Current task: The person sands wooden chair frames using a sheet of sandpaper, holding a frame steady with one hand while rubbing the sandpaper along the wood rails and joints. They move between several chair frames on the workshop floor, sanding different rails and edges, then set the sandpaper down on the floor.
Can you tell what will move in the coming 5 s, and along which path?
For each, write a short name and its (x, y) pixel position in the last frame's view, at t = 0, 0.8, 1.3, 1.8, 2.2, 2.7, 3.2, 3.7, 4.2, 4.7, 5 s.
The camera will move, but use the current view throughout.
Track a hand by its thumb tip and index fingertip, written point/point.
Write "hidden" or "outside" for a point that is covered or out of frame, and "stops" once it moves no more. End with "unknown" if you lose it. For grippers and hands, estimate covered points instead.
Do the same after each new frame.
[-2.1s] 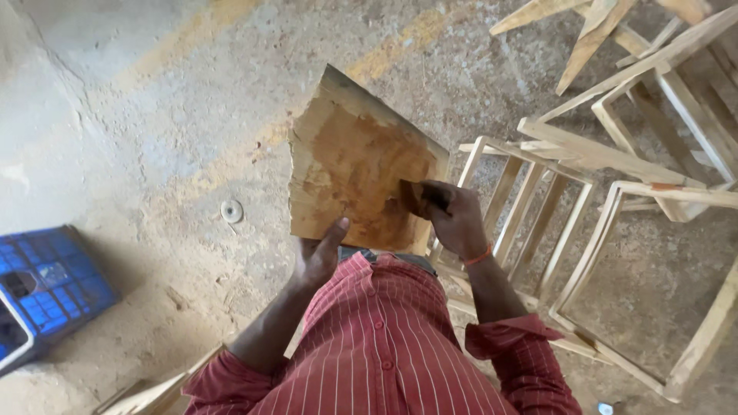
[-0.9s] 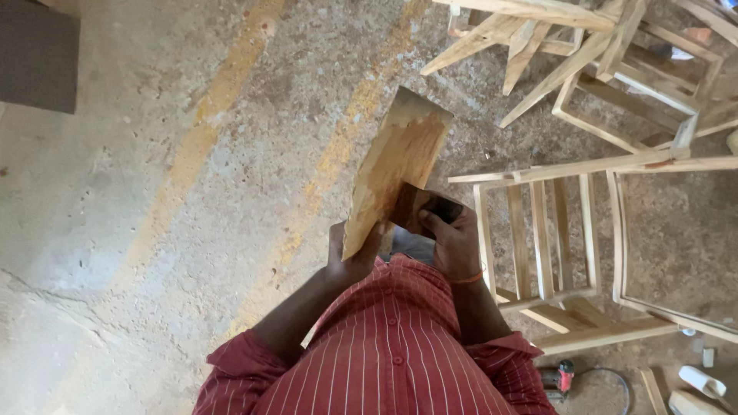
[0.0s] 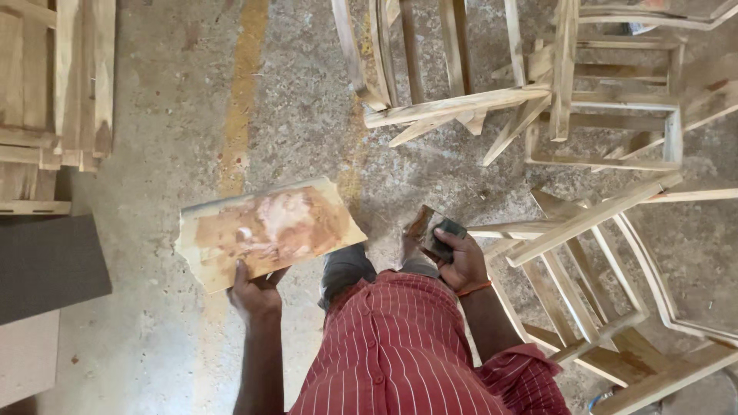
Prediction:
cream sheet smeared with brown filler: (271, 231) (206, 25) outside outside outside stops
small dark putty scraper: (436, 232) (410, 116) (424, 11) outside outside outside outside outside outside outside (405, 0)
left hand: (238, 260)/(237, 245) (137, 50)/(157, 42) outside outside outside outside outside outside outside outside outside
right hand: (439, 231)/(440, 224) (414, 119)/(419, 114) (423, 10)/(425, 8) outside outside outside outside (420, 3)/outside outside outside (405, 5)/outside

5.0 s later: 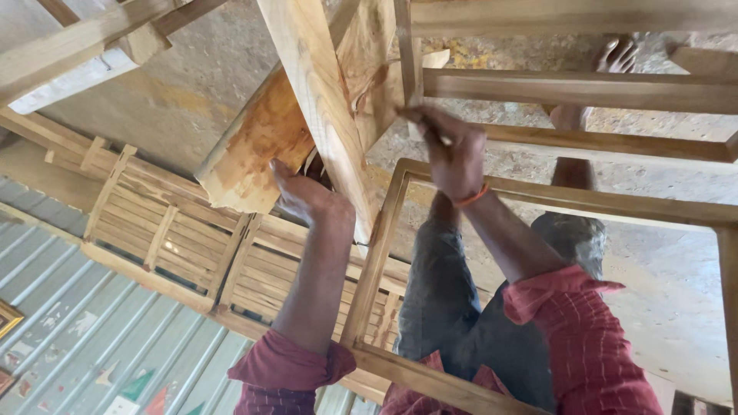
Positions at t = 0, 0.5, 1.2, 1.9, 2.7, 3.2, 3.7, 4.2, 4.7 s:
small dark putty scraper: (420, 119) (411, 89) (380, 141) (382, 151) (385, 151) (385, 120) (403, 94) (403, 122) (389, 133)
right hand: (428, 119)/(414, 107) (416, 90)/(406, 69) (397, 142)/(381, 126) (396, 150)/(380, 139) (392, 149)/(381, 133) (388, 133)/(380, 125) (407, 100)/(398, 82) (412, 121)/(405, 104) (401, 137)/(392, 122)

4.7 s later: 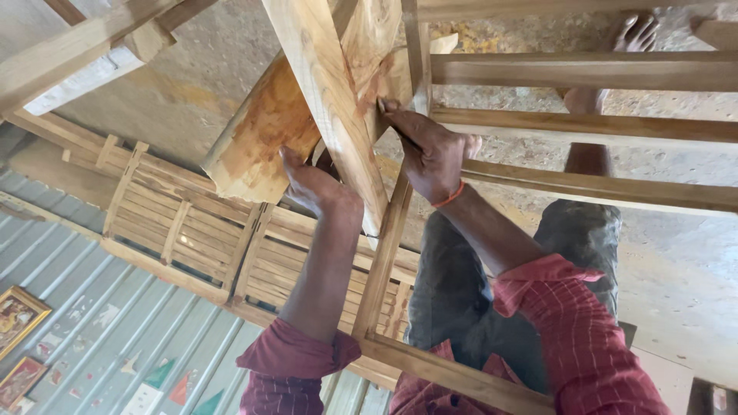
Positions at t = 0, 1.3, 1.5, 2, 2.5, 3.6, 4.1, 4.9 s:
cream sheet smeared with brown filler: (270, 124) (270, 127) (271, 125) (271, 123) (275, 117) (186, 180) (241, 330) (365, 373)
small dark putty scraper: (394, 119) (410, 127) (420, 74) (392, 102) (377, 161) outside outside outside
left hand: (278, 147)/(296, 136) (278, 143)/(300, 140) (279, 145)/(298, 147) (280, 144)/(296, 154) (281, 147)/(296, 139) (180, 230)/(199, 187) (219, 350)/(219, 310) (308, 371)/(307, 348)
right hand: (407, 123)/(397, 108) (414, 129)/(408, 109) (425, 75)/(421, 51) (398, 108)/(387, 82) (388, 162)/(372, 146) outside outside outside

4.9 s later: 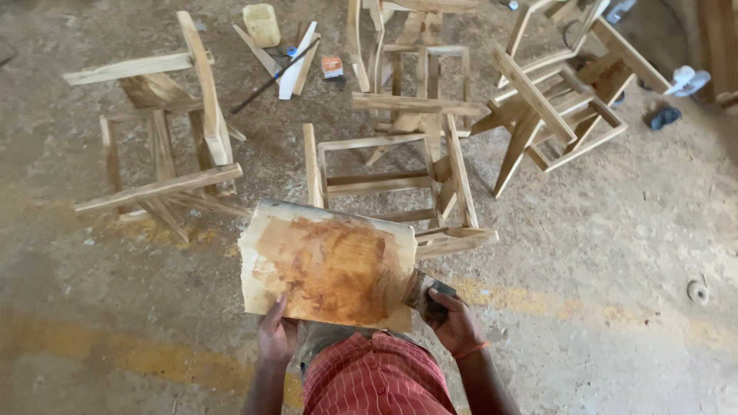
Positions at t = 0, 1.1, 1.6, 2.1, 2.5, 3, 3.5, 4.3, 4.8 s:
cream sheet smeared with brown filler: (329, 265) (83, 317) outside outside outside outside outside outside outside
small dark putty scraper: (429, 296) (227, 262) (160, 193) (103, 178) (188, 208) (202, 174) (197, 173) (47, 149) (60, 164)
left hand: (280, 300)/(282, 282) (26, 380)/(27, 366) outside outside outside outside outside outside outside
right hand: (434, 293)/(432, 291) (229, 257)/(229, 253) (159, 190)/(162, 188) (107, 175)/(107, 170) (187, 204)/(195, 200) (195, 176)/(201, 177) (194, 171)/(198, 172) (48, 149)/(55, 145) (60, 164)/(67, 161)

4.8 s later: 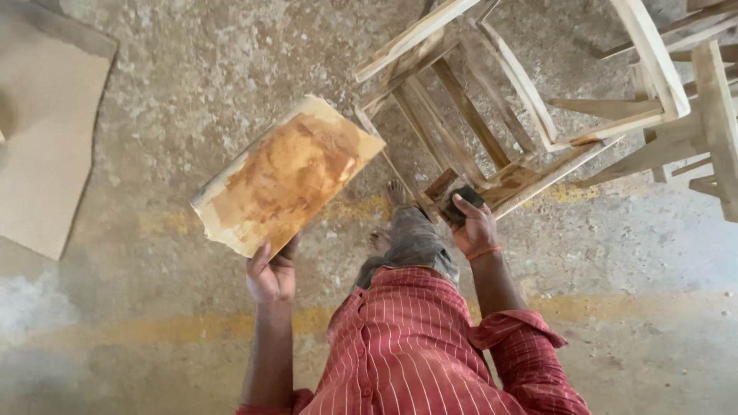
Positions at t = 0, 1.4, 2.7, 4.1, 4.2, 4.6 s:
cream sheet smeared with brown filler: (288, 175) (352, 30) stops
small dark putty scraper: (453, 196) (405, 78) (413, 92) (417, 89) (412, 86) (398, 85)
left hand: (268, 244)/(258, 220) (350, 51)/(335, 63) (350, 52)/(331, 59) (356, 50)/(341, 55) (357, 49)/(340, 51) (353, 49)/(335, 59)
right hand: (458, 197)/(458, 190) (402, 83)/(411, 71) (409, 89)/(418, 82) (415, 91)/(420, 83) (411, 89)/(415, 81) (394, 84)/(402, 77)

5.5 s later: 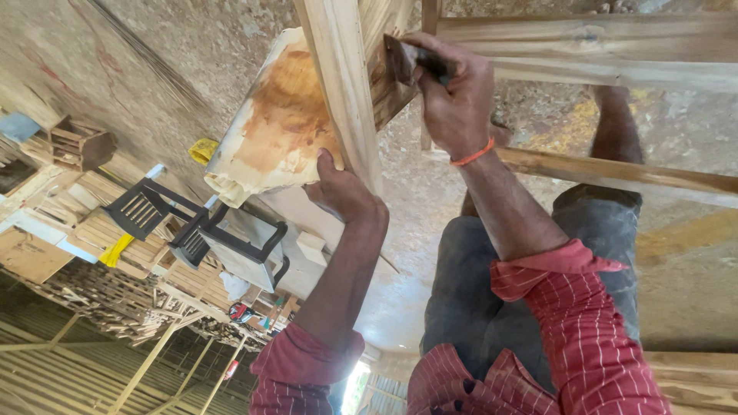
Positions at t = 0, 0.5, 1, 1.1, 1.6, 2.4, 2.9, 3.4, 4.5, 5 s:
small dark putty scraper: (413, 61) (419, 80) (395, 136) (424, 125) (415, 64) (411, 88) (449, 120) (462, 103) (433, 97) (403, 85)
left hand: (319, 150)/(330, 159) (318, 149)/(323, 156) (319, 146)/(321, 146) (319, 148)/(323, 151) stops
right hand: (421, 68)/(408, 41) (412, 89)/(403, 67) (407, 134)/(391, 117) (424, 126)/(416, 103) (426, 45)/(420, 45) (403, 73)/(409, 74) (451, 105)/(447, 110) (473, 91)/(461, 104) (434, 93)/(435, 90) (415, 103)/(406, 91)

